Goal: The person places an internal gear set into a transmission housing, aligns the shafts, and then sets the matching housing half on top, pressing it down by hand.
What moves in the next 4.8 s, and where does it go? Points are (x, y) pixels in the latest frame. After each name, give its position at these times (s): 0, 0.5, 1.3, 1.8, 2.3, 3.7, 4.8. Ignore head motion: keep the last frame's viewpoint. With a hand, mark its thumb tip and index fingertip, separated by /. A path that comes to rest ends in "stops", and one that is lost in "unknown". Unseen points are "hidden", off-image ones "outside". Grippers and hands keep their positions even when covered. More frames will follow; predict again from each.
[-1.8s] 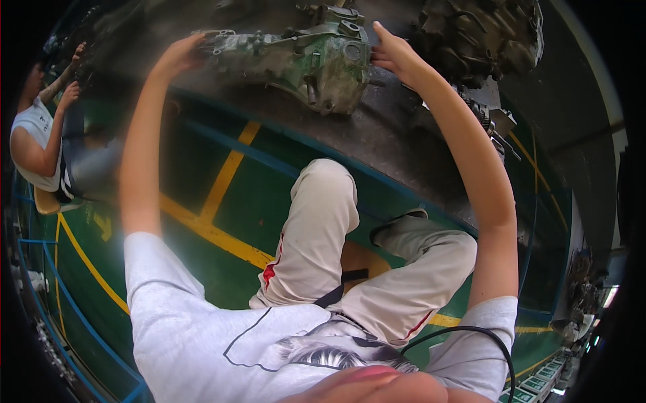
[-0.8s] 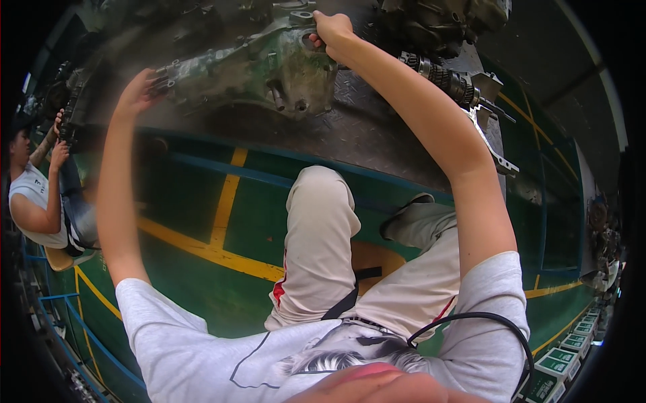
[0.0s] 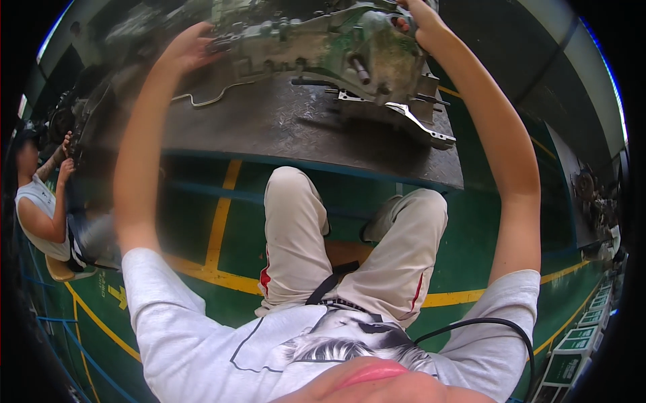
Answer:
green-stained metal transmission housing half: (328, 46) (407, 71) (410, 80) (410, 82) (411, 81) (413, 85) (416, 84)
left hand: (216, 23)/(221, 37) (311, 21)/(312, 36) (325, 34)/(324, 48) (326, 35)/(324, 50) (328, 37)/(325, 50) (331, 46)/(330, 53) (374, 79)/(365, 73)
right hand: (399, 0)/(391, 1) (474, 41)/(470, 48) (474, 51)/(469, 59) (473, 50)/(468, 59) (474, 50)/(469, 58) (464, 50)/(467, 64) (389, 77)/(397, 73)

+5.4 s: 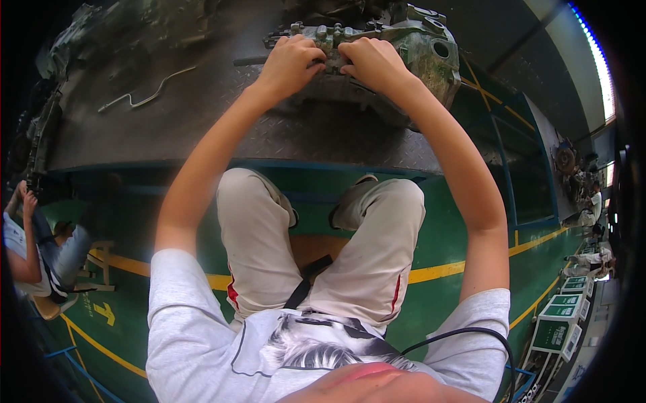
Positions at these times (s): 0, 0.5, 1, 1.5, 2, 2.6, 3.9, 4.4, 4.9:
green-stained metal transmission housing half: (380, 69) (377, 66) (379, 66) (371, 66) (366, 65) stops
left hand: (321, 66)/(322, 57) (322, 66)/(320, 60) (324, 67)/(322, 61) (290, 33)/(281, 26) (278, 28)/(264, 36) (279, 36)/(274, 50) (276, 37)/(274, 51) (285, 27)/(287, 40) (284, 24)/(288, 38)
right hand: (348, 68)/(351, 58) (350, 63)/(354, 58) (350, 65)/(353, 59) (401, 22)/(412, 19) (437, 17)/(443, 26) (435, 25)/(435, 16) (343, 64)/(349, 59) (356, 64)/(355, 55) (354, 65)/(355, 55)

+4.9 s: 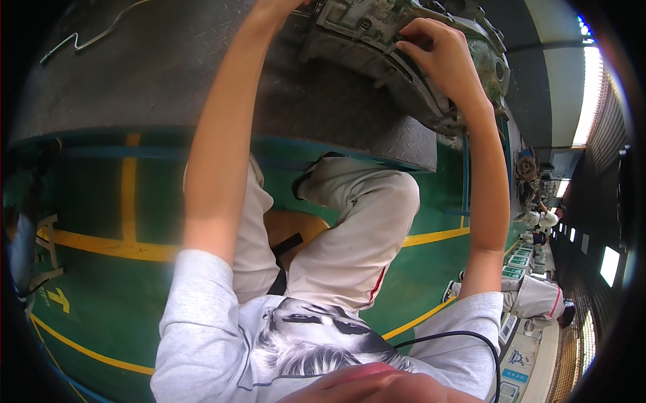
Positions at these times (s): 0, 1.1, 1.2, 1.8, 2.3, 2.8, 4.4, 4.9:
right hand: (406, 45)/(409, 34) (399, 38)/(414, 36) (398, 36)/(414, 36) (384, 36)/(399, 38) (382, 40)/(395, 31) (383, 42)/(389, 35) (358, 28)/(362, 21) (377, 24)/(380, 18)

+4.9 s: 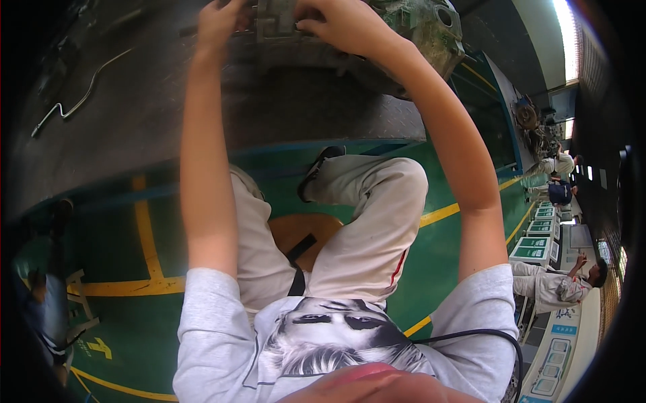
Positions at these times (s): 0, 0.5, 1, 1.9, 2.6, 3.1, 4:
left hand: outside/(248, 2) outside/(245, 2) (326, 4)/outside (388, 77)/(384, 65) (343, 25)/(326, 20) (343, 23)/(340, 7) (340, 27)/(337, 9)
right hand: (308, 20)/(310, 14) (334, 24)/(345, 17) (454, 57)/(469, 48) (422, 97)/(425, 89) (420, 96)/(424, 89) (432, 91)/(434, 82) outside

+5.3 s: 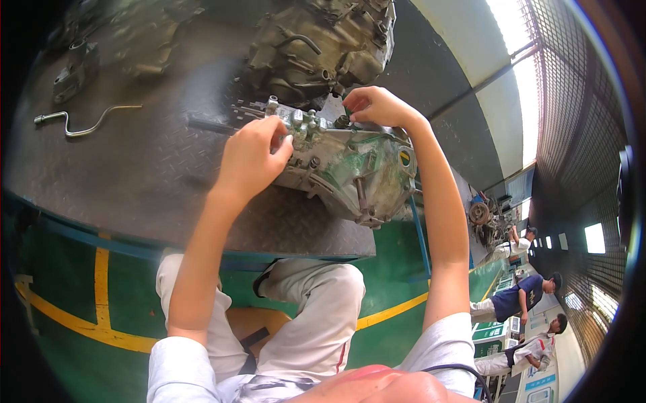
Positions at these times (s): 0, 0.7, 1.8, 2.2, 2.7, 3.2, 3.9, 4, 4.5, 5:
left hand: (285, 139)/(279, 136) (307, 159)/(291, 153) (293, 153)/(282, 148) (292, 154)/(287, 146) (298, 155)/(294, 144) (291, 153)/(290, 143) (291, 149)/(288, 139) (292, 155)/(291, 143) (296, 152)/(300, 136) (292, 154)/(290, 138)
right hand: (353, 113)/(348, 106) (361, 117)/(366, 115) (350, 111)/(349, 106) (349, 111)/(344, 103) (350, 113)/(355, 110) (350, 109)/(354, 107) (353, 107)/(348, 101) (353, 106)/(352, 101) (321, 156)/(323, 150) (322, 160)/(324, 150)

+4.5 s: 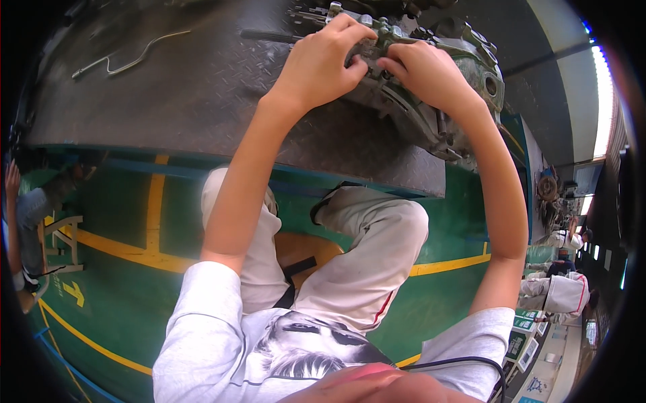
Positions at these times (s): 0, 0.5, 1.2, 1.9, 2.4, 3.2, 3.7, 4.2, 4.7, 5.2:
left hand: (365, 59)/(369, 41) (360, 63)/(358, 45) (368, 64)/(356, 54) (360, 70)/(347, 58) (363, 68)/(350, 54) (362, 67)/(348, 54) (369, 69)/(349, 62) (365, 67)/(347, 53) (360, 63)/(346, 56) (359, 65)/(342, 55)

